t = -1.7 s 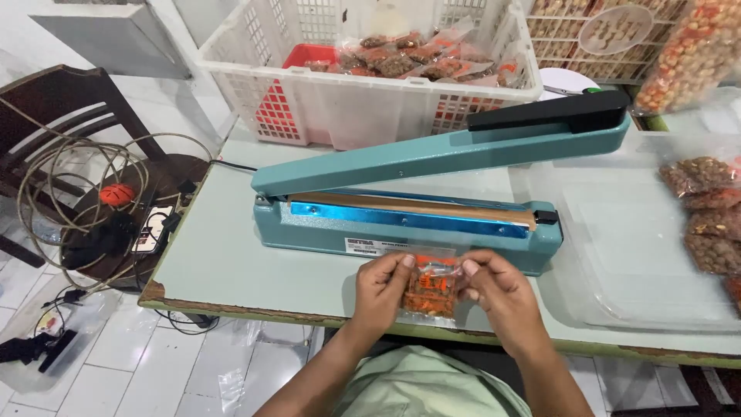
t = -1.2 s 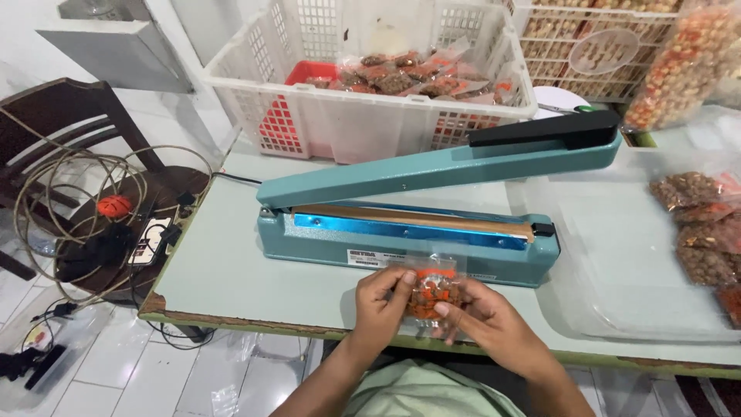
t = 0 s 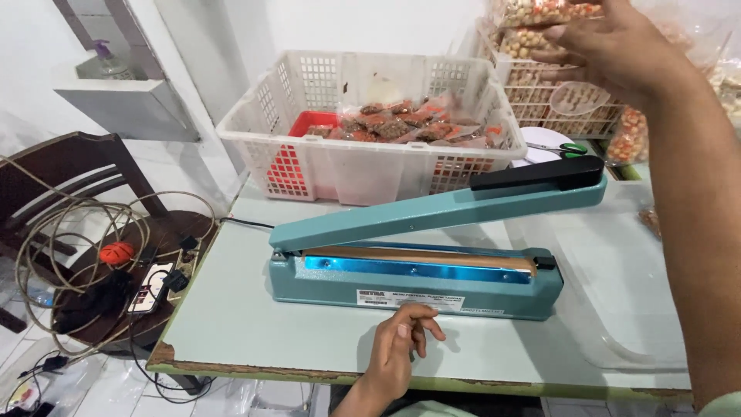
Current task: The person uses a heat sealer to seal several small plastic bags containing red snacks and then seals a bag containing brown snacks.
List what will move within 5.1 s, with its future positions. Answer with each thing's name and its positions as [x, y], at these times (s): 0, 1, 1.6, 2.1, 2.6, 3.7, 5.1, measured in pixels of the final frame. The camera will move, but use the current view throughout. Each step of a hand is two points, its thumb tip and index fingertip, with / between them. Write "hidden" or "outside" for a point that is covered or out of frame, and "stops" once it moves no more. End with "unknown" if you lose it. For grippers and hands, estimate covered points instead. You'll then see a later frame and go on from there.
small clear bag of brown snacks with orange print: hidden outside outside [610, 325] [452, 306] [450, 312] [443, 317]
left hand: [403, 323]/[437, 316] [451, 328]/[463, 328] [443, 326]/[454, 326] [461, 335]/[467, 334] [449, 326]/[442, 313] [445, 340]/[439, 331] [439, 320]/[440, 309]
right hand: [551, 39]/outside outside outside [635, 298]/[638, 291] [473, 318]/[475, 277] [452, 335]/[442, 326] [454, 324]/[442, 313]

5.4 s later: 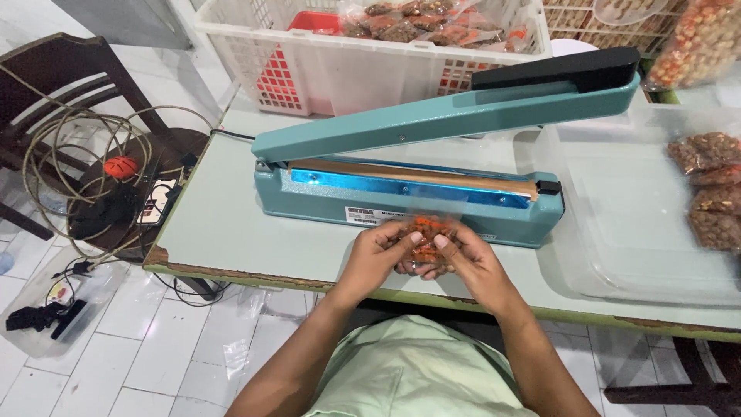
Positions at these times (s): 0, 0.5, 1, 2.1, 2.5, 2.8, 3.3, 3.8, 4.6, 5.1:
left hand: [420, 237]/[422, 227] [423, 248]/[420, 225] [425, 245]/[418, 232] [428, 250]/[405, 253] [425, 243]/[413, 248] [423, 243]/[411, 250] [425, 249]/[418, 239] [425, 245]/[425, 232] [428, 251]/[432, 240] [428, 256]/[433, 237]
right hand: [441, 240]/[426, 225] [438, 243]/[432, 227] [429, 255]/[436, 233] [429, 258]/[441, 240] [427, 247]/[430, 240] [426, 251]/[437, 245] [427, 249]/[433, 244] [429, 245]/[425, 243] [437, 247]/[439, 232] [436, 243]/[427, 227]

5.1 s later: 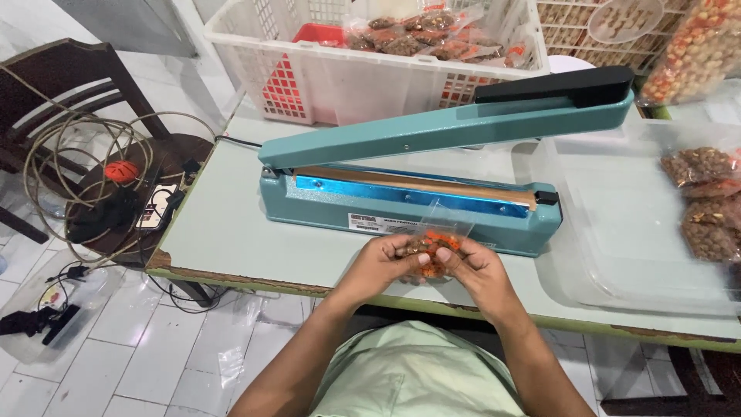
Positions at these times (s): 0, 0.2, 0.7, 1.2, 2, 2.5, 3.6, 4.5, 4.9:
small clear bag of brown snacks with orange print: [434, 250] [433, 248] [429, 246] [429, 246] [419, 236] [402, 232] [385, 214] stops
left hand: [430, 261]/[435, 243] [428, 256]/[432, 240] [428, 252]/[429, 236] [424, 251]/[429, 238] [410, 238]/[421, 236] [400, 227]/[409, 229] [376, 230]/[362, 207] [371, 233]/[372, 198] [373, 235]/[372, 201]
right hand: [439, 249]/[429, 233] [439, 245]/[426, 228] [435, 241]/[422, 227] [429, 237]/[422, 225] [446, 226]/[428, 228] [411, 226]/[398, 202] [381, 198]/[371, 179] [389, 190]/[379, 177] [412, 174]/[403, 165]

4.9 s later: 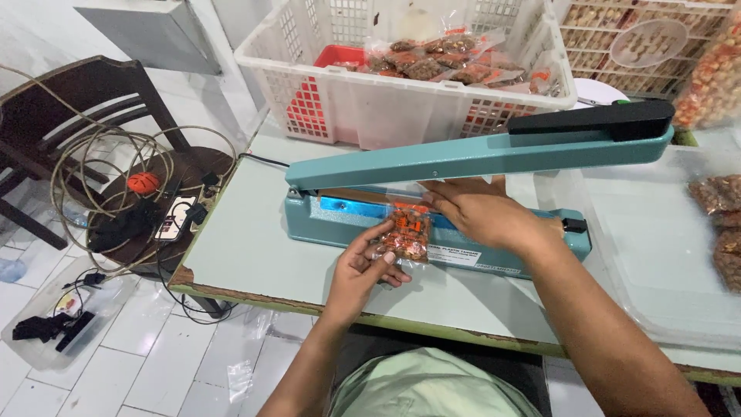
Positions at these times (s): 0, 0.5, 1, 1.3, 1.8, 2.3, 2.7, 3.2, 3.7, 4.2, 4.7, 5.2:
teal heat sealer with black-handled lever: [476, 155] [476, 155] [476, 155] [476, 155] [452, 177] [441, 192] [440, 193] [438, 193] [438, 194] [437, 191] [432, 190] [424, 186]
left hand: [391, 257]/[390, 222] [391, 258]/[389, 222] [392, 258]/[389, 222] [393, 258]/[390, 223] [393, 257]/[390, 222] [394, 253]/[391, 220] [393, 253]/[390, 219] [363, 243]/[359, 227] [424, 292]/[427, 272] [540, 287]/[536, 232] [637, 227]/[629, 175] [605, 220]/[604, 178]
right hand: [432, 198]/[422, 188] [442, 211]/[401, 200] [475, 217]/[433, 204] [526, 217]/[489, 188] [534, 120]/[537, 128] [533, 150]/[528, 171] [531, 153]/[527, 176] [533, 150]/[525, 177] [532, 150]/[525, 167] [532, 150]/[528, 172] [523, 142]/[526, 172] [546, 172]/[547, 193]

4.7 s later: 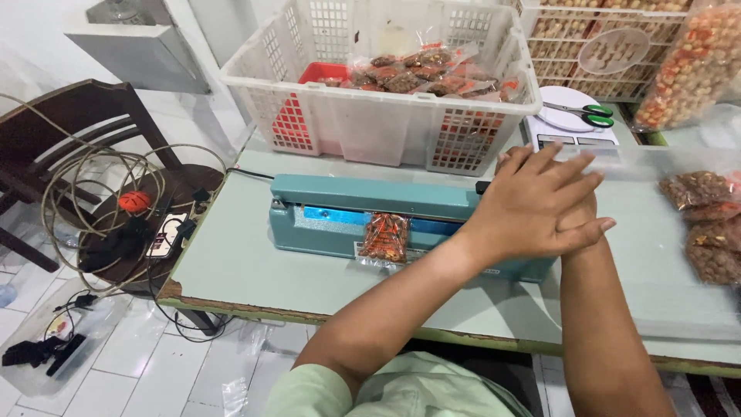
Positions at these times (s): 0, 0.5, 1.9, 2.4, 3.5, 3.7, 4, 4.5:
left hand: [607, 227]/[598, 178] [579, 222]/[576, 182] [575, 223]/[574, 188] stops
right hand: [499, 151]/[505, 179] [526, 178]/[529, 198] [547, 215]/[547, 232] [544, 220]/[543, 235] [541, 225]/[540, 239] stops

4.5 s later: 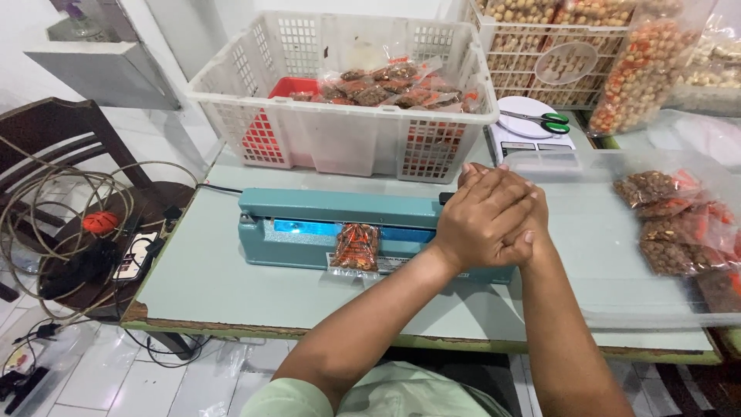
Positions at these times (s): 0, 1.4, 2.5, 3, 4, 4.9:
small clear bag of brown snacks with orange print: [355, 248] [367, 256] [366, 250] [356, 251] [433, 299] [429, 314]
teal heat sealer with black-handled lever: [386, 210] [400, 218] [410, 185] [422, 183] stops
left hand: [536, 233]/[535, 201] [379, 284]/[385, 265] [371, 274]/[378, 261] [358, 279]/[359, 262] [424, 290]/[425, 278] [410, 284]/[418, 284]
right hand: [515, 237]/[513, 249] [476, 179]/[482, 194] [514, 108]/[504, 126] [466, 266]/[448, 275] [453, 299]/[430, 282] [460, 291]/[456, 292]

